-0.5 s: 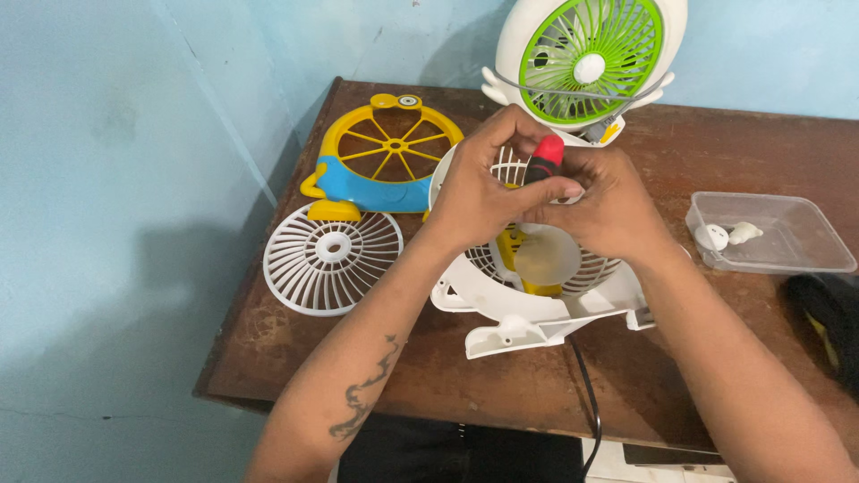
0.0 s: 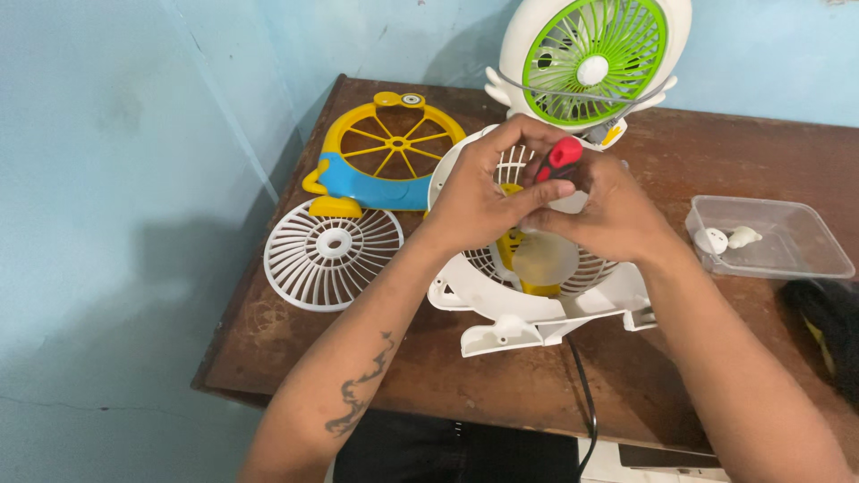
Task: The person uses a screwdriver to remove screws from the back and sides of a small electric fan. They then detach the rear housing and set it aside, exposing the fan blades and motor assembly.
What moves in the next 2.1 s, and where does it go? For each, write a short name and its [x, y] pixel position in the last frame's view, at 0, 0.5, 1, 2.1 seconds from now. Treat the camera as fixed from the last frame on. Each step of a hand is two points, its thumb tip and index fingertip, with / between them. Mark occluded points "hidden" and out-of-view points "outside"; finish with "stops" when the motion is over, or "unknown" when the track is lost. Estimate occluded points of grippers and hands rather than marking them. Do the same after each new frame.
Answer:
left hand: [565, 188]/[564, 142] [563, 175]/[577, 117] [561, 181]/[576, 117] [579, 200]/[561, 149]
right hand: [532, 224]/[534, 182] [531, 219]/[521, 197] [533, 219]/[528, 201] [533, 221]/[530, 166]

